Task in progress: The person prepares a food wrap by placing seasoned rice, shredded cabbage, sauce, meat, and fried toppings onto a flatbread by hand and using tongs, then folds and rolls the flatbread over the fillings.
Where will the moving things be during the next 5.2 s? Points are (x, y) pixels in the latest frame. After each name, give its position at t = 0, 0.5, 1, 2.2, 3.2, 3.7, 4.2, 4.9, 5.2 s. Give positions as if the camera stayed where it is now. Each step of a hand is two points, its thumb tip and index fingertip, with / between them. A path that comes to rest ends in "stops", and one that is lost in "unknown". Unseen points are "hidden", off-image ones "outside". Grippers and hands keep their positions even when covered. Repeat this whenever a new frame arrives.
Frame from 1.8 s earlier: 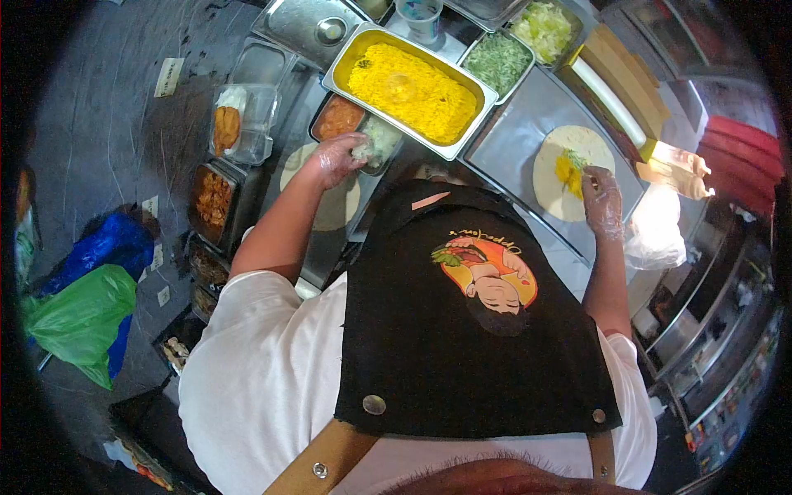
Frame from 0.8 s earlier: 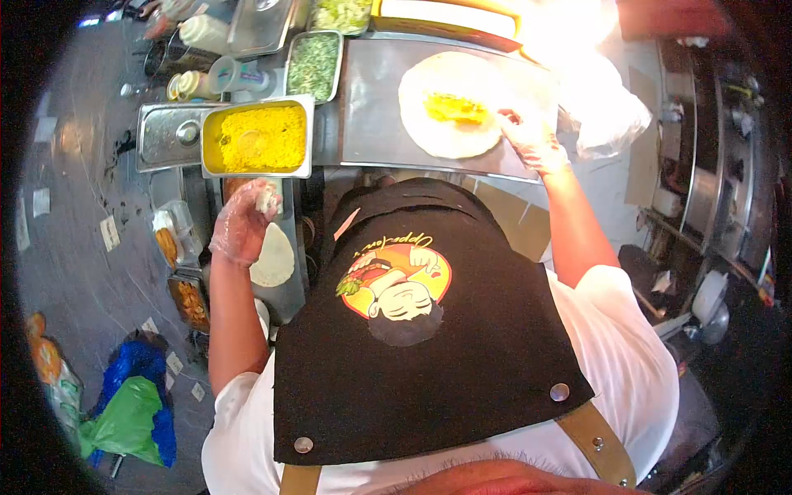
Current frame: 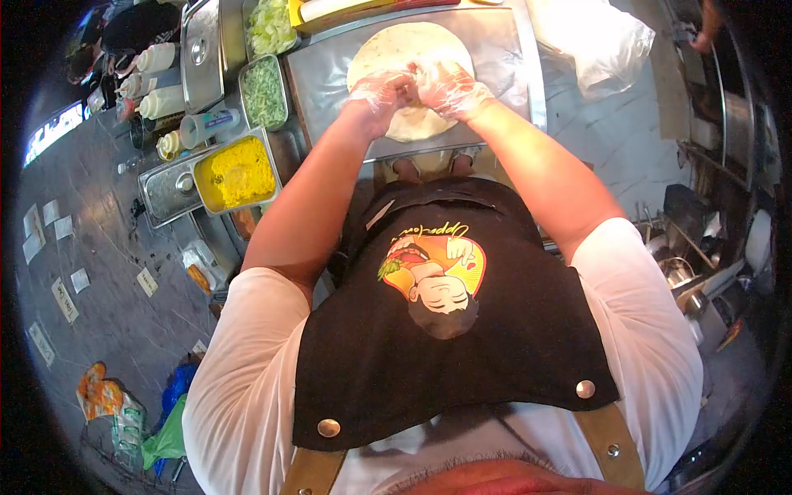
left hand: (409, 76)/(411, 72) (388, 87)/(393, 71) (391, 83)/(397, 68) (378, 83)/(387, 70) (387, 90)/(385, 73) (287, 228)/(281, 222) (247, 225)/(240, 216) (246, 216)/(245, 210) (251, 211)/(252, 206)
right hand: (411, 83)/(410, 74) (422, 78)/(409, 66) (436, 76)/(419, 62) (443, 75)/(433, 69) (448, 75)/(441, 65) (438, 108)/(433, 100) (413, 139)/(417, 129) (410, 167)/(419, 152) (413, 169)/(419, 154)

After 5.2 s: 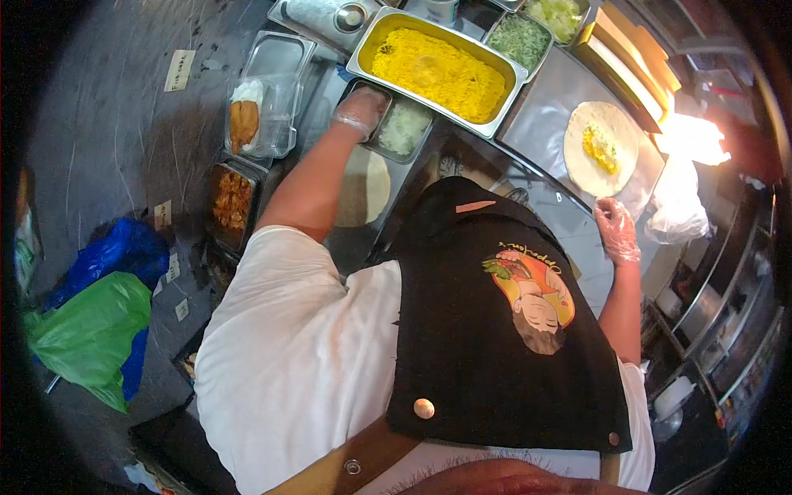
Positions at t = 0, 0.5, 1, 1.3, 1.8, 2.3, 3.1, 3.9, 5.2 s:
handful of diced tomato: hidden hidden hidden hidden (368, 108) (359, 113) (379, 110) (595, 149) (587, 147)
left hand: (378, 108)/(379, 103) (363, 112)/(362, 104) (361, 121)/(368, 105) (364, 118)/(375, 107) (372, 119)/(378, 104) (368, 112)/(368, 109) (400, 110)/(400, 100) (613, 151)/(611, 150) (597, 148)/(597, 142)
right hand: (598, 210)/(601, 203) (597, 210)/(600, 204) (595, 209)/(598, 203) (593, 209)/(597, 204) (591, 209)/(594, 204) (590, 211)/(593, 205) (599, 209)/(600, 205) (624, 168)/(621, 161) (613, 166)/(610, 156)

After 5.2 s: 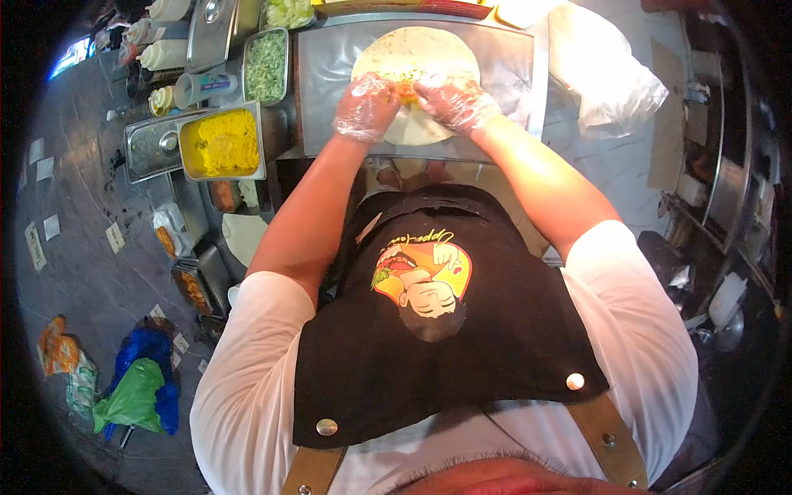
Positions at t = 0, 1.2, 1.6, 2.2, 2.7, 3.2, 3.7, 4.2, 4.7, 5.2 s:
handful of diced tomato: (407, 92) (427, 91) (421, 94) (413, 91) stops
squeeze bottle of orange sauce: (525, 12) (525, 12) (525, 12) (525, 12) (525, 12) outside outside (477, 128) (440, 111) (428, 101)
left hand: (392, 94)/(391, 87) (403, 93)/(402, 88) (407, 90)/(399, 91) (387, 96)/(383, 86) (381, 92)/(380, 95) (382, 93)/(386, 97) (354, 104)/(356, 109) (318, 113)/(324, 116) (306, 128)/(313, 127) (301, 132)/(307, 132)
right hand: (421, 100)/(418, 89) (453, 97)/(441, 83) (445, 105)/(432, 92) (442, 99)/(439, 86) (479, 65)/(477, 64) outside (548, 4)/outside (466, 157)/(476, 123) (445, 146)/(451, 112) (445, 131)/(451, 105)

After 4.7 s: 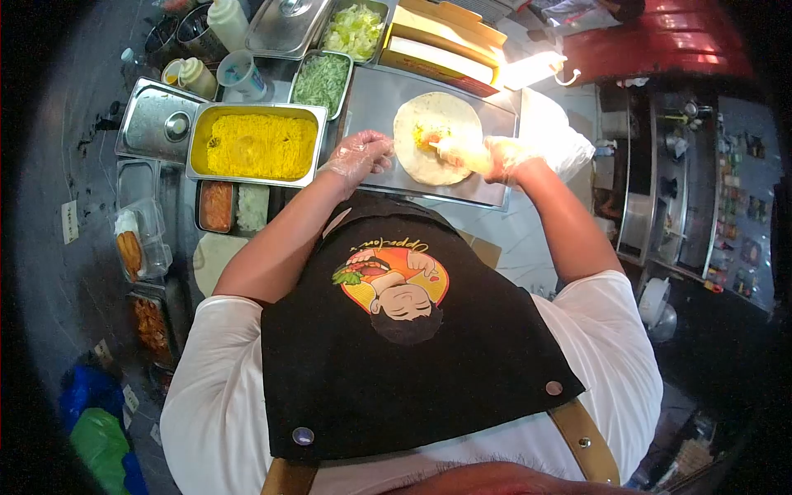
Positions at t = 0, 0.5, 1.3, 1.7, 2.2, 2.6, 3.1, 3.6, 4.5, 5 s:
squeeze bottle of orange sauce: (473, 156) (464, 148) (477, 149) (498, 145) (504, 152) (506, 162) (531, 122) (527, 88) stops
squeeze bottle of white sauce with tethered cap: (531, 71) (531, 71) (531, 71) (531, 71) (531, 71) (531, 71) (531, 71) (531, 71) (587, 92) (487, 163)
left hand: (391, 143)/(390, 146) (387, 145)/(385, 148) (388, 146)/(387, 149) (394, 144)/(392, 147) (396, 147)/(397, 147) (399, 146)/(399, 147) (406, 140)/(402, 141) (422, 151)/(418, 151) (412, 146)/(407, 151) (385, 132)/(382, 133)
right hand: (490, 177)/(489, 156) (488, 168)/(489, 151) (504, 163)/(507, 156) (515, 163)/(517, 154) (527, 174)/(528, 164) (522, 188)/(526, 174) (529, 140)/(529, 129) (537, 94)/(539, 83) (585, 99)/(590, 86) (503, 177)/(500, 150)

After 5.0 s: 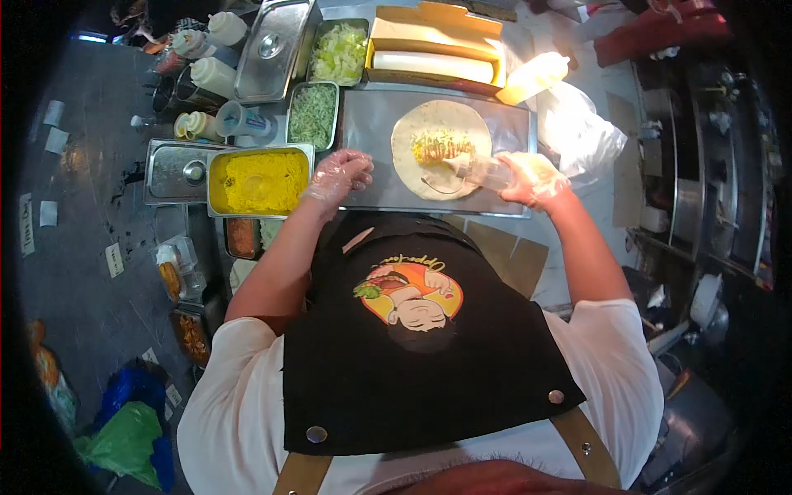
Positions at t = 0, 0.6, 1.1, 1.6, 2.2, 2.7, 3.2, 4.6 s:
squeeze bottle of white sauce with tethered cap: (493, 173) (464, 164) (460, 154) (453, 154) (477, 156) (499, 153) (514, 167) (533, 56)
left hand: (367, 161)/(367, 161) (335, 179)/(339, 178) (333, 180)/(338, 179) (333, 180)/(338, 179) (336, 179)/(340, 177) (343, 172)/(348, 172) (359, 169)/(363, 169) (350, 212)/(351, 209)
right hand: (505, 191)/(501, 159) (489, 171)/(490, 158) (483, 171)/(485, 151) (480, 160)/(481, 146) (501, 168)/(504, 152) (523, 168)/(523, 155) (530, 180)/(530, 164) (554, 116)/(551, 114)

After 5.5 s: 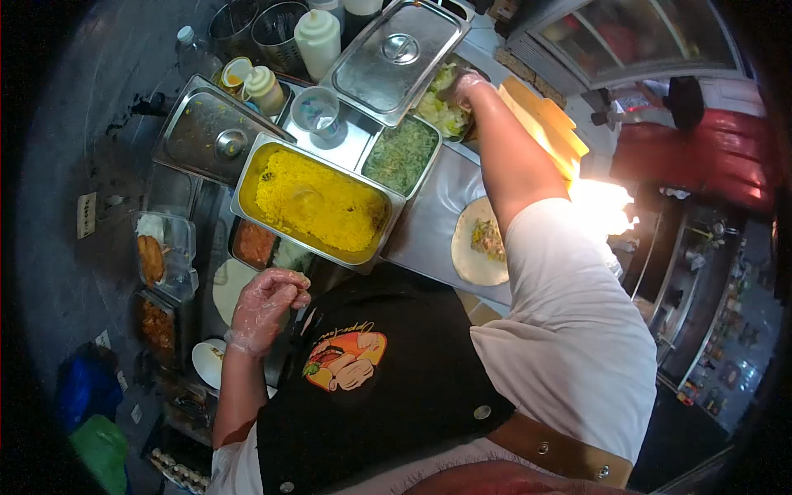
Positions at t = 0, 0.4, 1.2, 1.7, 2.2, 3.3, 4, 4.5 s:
handful of chopped lettuce: (448, 89) (458, 83) (452, 86) (440, 101) (461, 77) (460, 75) (456, 76) (452, 108)
left hand: (290, 285)/(298, 282) (282, 271)/(289, 267) (289, 272)/(294, 268) (290, 274)/(296, 268) (289, 271)/(295, 267) (297, 271)/(303, 267) (302, 266)/(310, 264) (301, 264)/(309, 261)
right hand: (439, 97)/(453, 86) (459, 91)/(455, 77) (450, 99)/(448, 77) (433, 111)/(431, 90) (461, 87)/(454, 73) (459, 82)/(459, 67) (454, 89)/(453, 81) (459, 127)/(453, 113)

